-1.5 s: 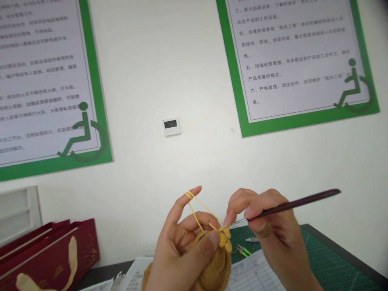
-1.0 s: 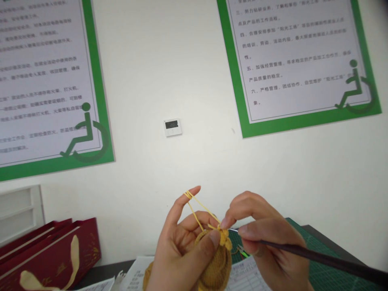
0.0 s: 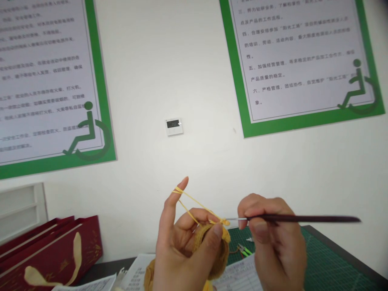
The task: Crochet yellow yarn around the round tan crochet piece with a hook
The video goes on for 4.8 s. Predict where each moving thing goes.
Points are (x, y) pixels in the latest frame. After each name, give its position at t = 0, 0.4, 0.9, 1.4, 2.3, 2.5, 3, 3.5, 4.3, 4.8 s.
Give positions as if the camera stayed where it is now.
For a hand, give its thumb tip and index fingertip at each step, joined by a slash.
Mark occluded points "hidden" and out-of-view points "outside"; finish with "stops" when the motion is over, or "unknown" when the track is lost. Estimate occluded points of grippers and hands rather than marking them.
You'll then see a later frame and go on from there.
crochet hook with dark maroon handle: (291, 218) (240, 198) (252, 208) (239, 238) (260, 201) (252, 204) (250, 201) (269, 198) (296, 282) (239, 239)
round tan crochet piece: (212, 249) (216, 247) (221, 255) (226, 270) (221, 270) (224, 263) (220, 246) (222, 257) stops
yellow yarn: (193, 200) (199, 200) (198, 204) (211, 207) (207, 209) (202, 203) (204, 202) (208, 204) (206, 205) (204, 205)
left hand: (222, 218)/(182, 182) (228, 220)/(196, 182) (227, 220)/(197, 186) (238, 230)/(214, 194) (238, 246)/(209, 184) (237, 229)/(202, 184) (232, 227)/(202, 188) (233, 230)/(207, 191) (231, 229)/(205, 191) (230, 229)/(203, 190)
right hand: (254, 215)/(247, 219) (232, 196)/(234, 215) (231, 210)/(234, 217) (238, 236)/(242, 252) (257, 204)/(249, 220) (240, 210)/(233, 218) (246, 200)/(237, 206) (262, 206)/(252, 209) (248, 264)/(236, 267) (238, 239)/(233, 231)

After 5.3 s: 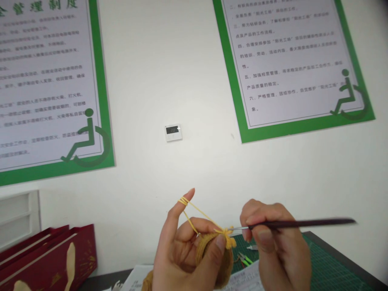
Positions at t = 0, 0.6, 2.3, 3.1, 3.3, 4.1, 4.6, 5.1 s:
crochet hook with dark maroon handle: (291, 224) (244, 204) hidden (250, 216) (253, 212) (246, 206) (260, 204) (280, 205)
round tan crochet piece: (216, 259) (215, 262) (217, 264) (213, 262) (220, 259) (233, 254) (222, 243) (216, 231)
yellow yarn: (196, 209) (203, 209) (208, 214) (202, 212) (202, 212) (204, 208) (206, 209) (209, 209)
left hand: (227, 230)/(190, 192) (225, 233)/(203, 196) (234, 242)/(206, 197) (229, 236)/(204, 195) (227, 230)/(202, 196) (229, 229)/(204, 194) (231, 231)/(205, 197) (222, 224)/(205, 198)
right hand: (259, 222)/(249, 227) (240, 197)/(241, 223) unknown

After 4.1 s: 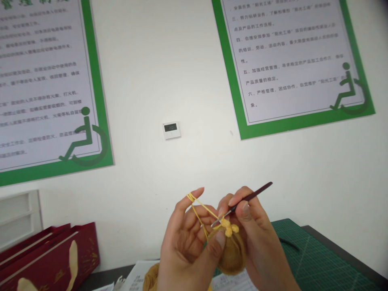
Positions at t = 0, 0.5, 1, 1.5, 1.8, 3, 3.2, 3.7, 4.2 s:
crochet hook with dark maroon handle: (244, 202) (257, 200) (278, 201) (284, 205) (286, 205) (302, 222) (301, 222) (277, 201) (279, 204)
round tan crochet piece: (230, 251) (219, 239) (214, 228) (215, 224) (216, 229) stops
left hand: (227, 225)/(202, 191) (228, 227)/(202, 194) (220, 221)/(203, 195) (218, 221)/(198, 205) (225, 222)/(199, 196) (229, 227)/(199, 194) (230, 228)/(199, 193) (224, 223)/(198, 194) (225, 222)/(199, 194)
right hand: (241, 200)/(233, 209) (255, 204)/(243, 211) (258, 207)/(250, 209) (263, 210)/(254, 211) (266, 209)/(256, 211) (271, 226)/(260, 224) (271, 225)/(261, 223) (259, 205)/(249, 211) (260, 210)/(252, 212)

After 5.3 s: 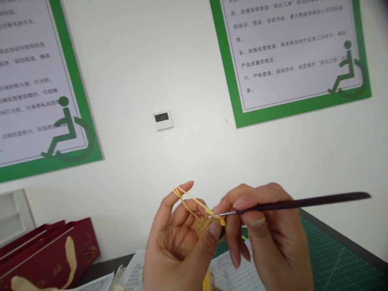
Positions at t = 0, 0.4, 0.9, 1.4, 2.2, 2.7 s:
crochet hook with dark maroon handle: (288, 205) (285, 198) (283, 196) (283, 196) (280, 194) (280, 193)
round tan crochet piece: (207, 226) (213, 227) (218, 239) (217, 240) (218, 243) (219, 244)
right hand: (250, 210)/(242, 210) (251, 202)/(247, 206) stops

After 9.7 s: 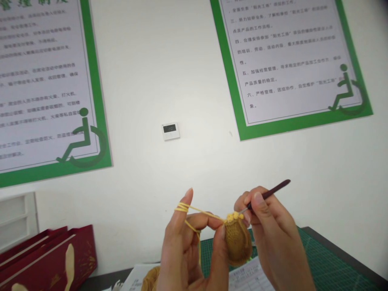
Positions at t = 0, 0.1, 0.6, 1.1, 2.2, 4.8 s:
crochet hook with dark maroon handle: (266, 196) (251, 194) (259, 211) (264, 225) (260, 229) (278, 214)
round tan crochet piece: (238, 241) (243, 244) (236, 245) (220, 251) hidden hidden
right hand: (252, 192)/(247, 211) (243, 194)/(240, 211) (241, 217)/(237, 217) (233, 224)/(231, 226) (237, 230)/(234, 228) (264, 235)/(254, 233)

